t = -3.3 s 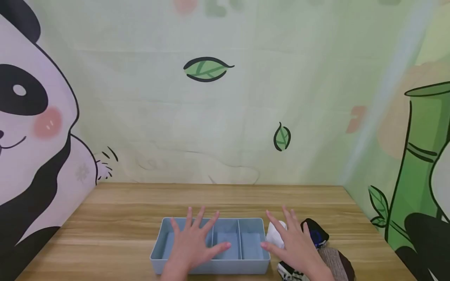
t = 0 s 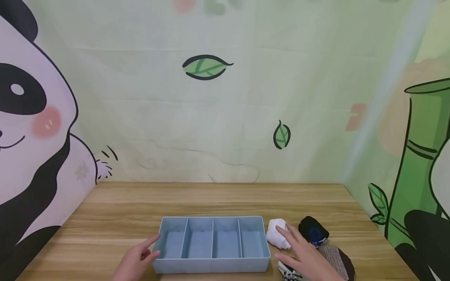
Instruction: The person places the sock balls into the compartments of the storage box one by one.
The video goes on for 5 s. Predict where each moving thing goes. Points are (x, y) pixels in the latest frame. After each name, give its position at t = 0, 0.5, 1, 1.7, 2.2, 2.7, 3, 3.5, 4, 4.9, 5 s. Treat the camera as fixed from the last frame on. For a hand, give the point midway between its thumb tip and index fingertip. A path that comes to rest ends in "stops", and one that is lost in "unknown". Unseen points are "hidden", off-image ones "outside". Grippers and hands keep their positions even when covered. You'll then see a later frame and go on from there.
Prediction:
black-and-white patterned sock ball: (290, 271) (290, 271) (290, 271) (290, 271) (294, 273) (292, 254) (287, 242) (272, 233) (258, 232) (252, 245) (252, 245)
right hand: (269, 230) (276, 248) (282, 258) (280, 263) (279, 263) (277, 244) (274, 235) (261, 226) (249, 228) (247, 232) (247, 232)

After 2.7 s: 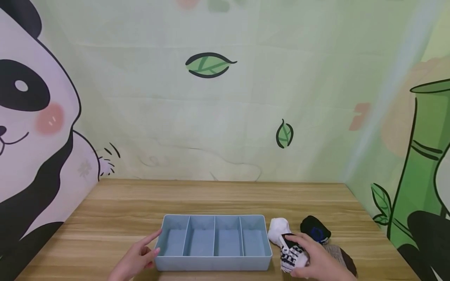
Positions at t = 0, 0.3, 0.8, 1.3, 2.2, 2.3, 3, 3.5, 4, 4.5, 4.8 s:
black-and-white patterned sock ball: (294, 254) (289, 241) (274, 233) (260, 231) (253, 243) stops
right hand: (279, 243) (276, 234) (263, 225) (250, 227) (249, 231) (249, 231) (259, 231) (269, 235) (282, 237) (296, 241) (303, 244)

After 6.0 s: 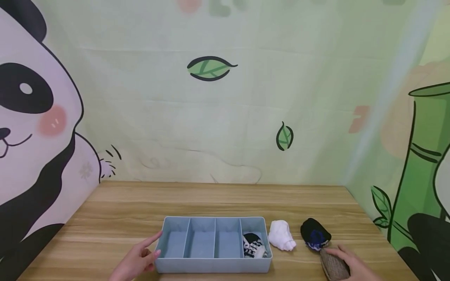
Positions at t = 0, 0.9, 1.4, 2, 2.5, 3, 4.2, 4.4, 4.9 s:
brown sock ball: (337, 265) (327, 262) (313, 249) (293, 237) (276, 234) (259, 229) (229, 234) (228, 236) (228, 240)
right hand: (316, 253) (308, 249) (295, 239) (278, 230) (262, 226) (247, 221) (220, 226) (219, 229) (218, 230)

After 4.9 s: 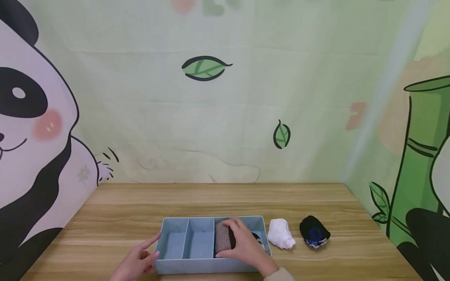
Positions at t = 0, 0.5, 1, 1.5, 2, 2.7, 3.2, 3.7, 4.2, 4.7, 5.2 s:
right hand: (216, 230) (219, 228) (228, 224) (243, 221) (258, 220) (281, 220) (290, 219) (294, 221) (296, 225) stops

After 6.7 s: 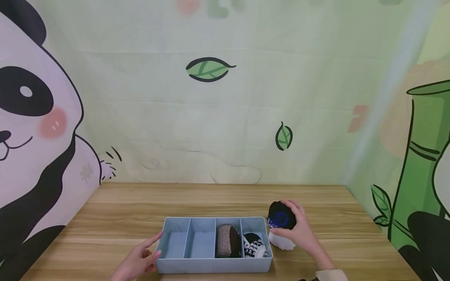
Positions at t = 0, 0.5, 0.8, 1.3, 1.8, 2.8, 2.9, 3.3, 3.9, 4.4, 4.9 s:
black-and-blue sock ball: (282, 216) (262, 217) (249, 219) (229, 226) (212, 230) (199, 237) (199, 237) (201, 242) stops
right hand: (269, 208) (250, 209) (240, 212) (221, 218) (205, 222) (193, 229) (192, 229) (192, 228) (199, 226) (216, 220) (230, 218)

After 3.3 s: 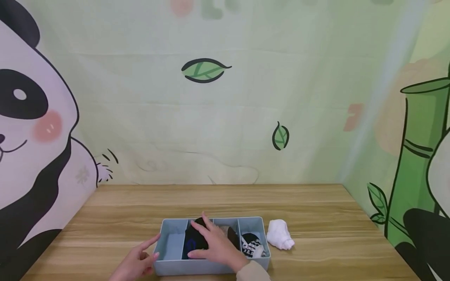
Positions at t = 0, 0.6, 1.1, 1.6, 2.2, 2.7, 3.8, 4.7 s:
right hand: (189, 229) (197, 227) (213, 220) (227, 218) (242, 217) (256, 217) (266, 226) (270, 219)

